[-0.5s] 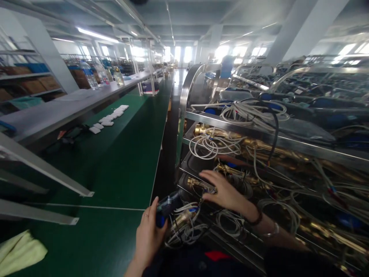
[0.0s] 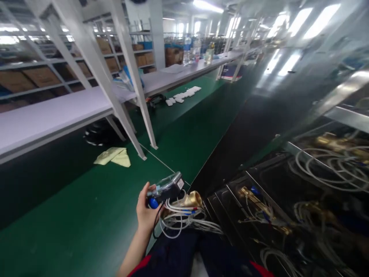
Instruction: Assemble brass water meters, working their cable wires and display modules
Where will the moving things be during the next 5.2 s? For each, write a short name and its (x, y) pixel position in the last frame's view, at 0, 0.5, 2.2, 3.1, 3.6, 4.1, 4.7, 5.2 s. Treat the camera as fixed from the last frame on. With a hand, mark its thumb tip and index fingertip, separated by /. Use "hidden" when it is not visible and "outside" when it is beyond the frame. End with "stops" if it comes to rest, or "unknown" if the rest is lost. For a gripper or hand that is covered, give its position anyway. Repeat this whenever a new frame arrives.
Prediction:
brass water meter with display and cables: (172, 196) (139, 221) outside (141, 213) (149, 197) stops
brass water meter with display and cables: hidden (204, 201) hidden hidden (164, 174) stops
dark-handled cutting pliers: hidden hidden outside (136, 192) (180, 174) (175, 171) (159, 182) (165, 175)
left hand: (163, 197)/(149, 183) (134, 223)/(127, 208) outside (135, 223)/(127, 227) (150, 226)/(155, 226) outside (157, 197)/(158, 193) (156, 201)/(152, 188)

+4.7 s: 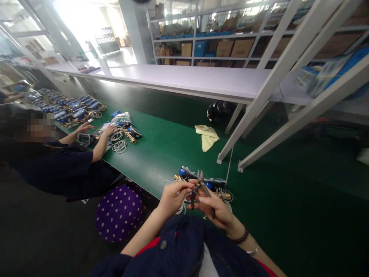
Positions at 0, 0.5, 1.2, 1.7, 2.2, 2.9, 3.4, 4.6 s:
dark-handled cutting pliers: (200, 187) (210, 192) (201, 199) (196, 204) (224, 197) (219, 189) (212, 188) (206, 200)
left hand: (187, 188)/(191, 188) (184, 188)/(193, 180) (188, 189)/(191, 196) (185, 194)/(183, 203) (151, 199)/(152, 192) (200, 199)/(208, 194) (183, 184)/(184, 188) (195, 189)/(196, 198)
right hand: (200, 200)/(191, 182) (206, 203)/(201, 181) (195, 207)/(191, 188) (189, 211)/(188, 207) (220, 204)/(220, 199) (221, 196)/(217, 187) (212, 195)/(209, 187) (202, 208)/(198, 191)

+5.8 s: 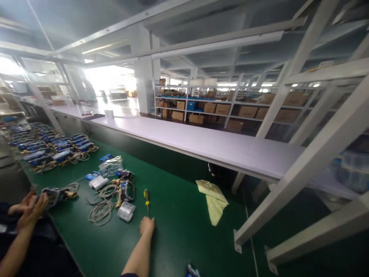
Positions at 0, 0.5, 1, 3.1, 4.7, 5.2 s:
brass water meter with display and cables: (192, 271) (192, 271) (192, 271) outside hidden outside
yellow and black screwdriver: (147, 202) (144, 171) (251, 147) (261, 154) stops
left hand: (154, 216)/(151, 220) (147, 195)/(150, 194) (231, 157)/(233, 153) outside unknown

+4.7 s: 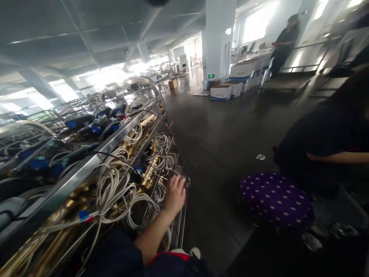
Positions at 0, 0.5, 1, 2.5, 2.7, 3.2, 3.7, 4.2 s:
brass water meter with display and cables: (184, 183) (215, 199) (259, 223) hidden hidden hidden hidden hidden

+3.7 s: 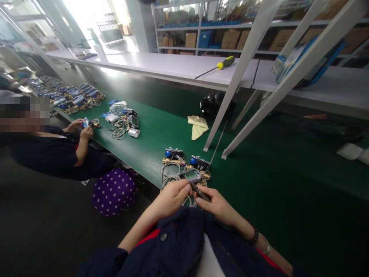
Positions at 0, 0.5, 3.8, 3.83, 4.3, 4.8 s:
dark-handled cutting pliers: (200, 192) (194, 195) (228, 186) stops
left hand: (190, 186)/(188, 197) (166, 203)/(166, 213) (139, 175)/(143, 174) (138, 175)/(142, 174) (143, 161)/(147, 162) (135, 167)/(139, 168)
right hand: (194, 200)/(191, 200) (192, 198)/(190, 194) (219, 190)/(224, 185) (216, 188)/(222, 182) (174, 152)/(171, 147) (180, 150)/(178, 146)

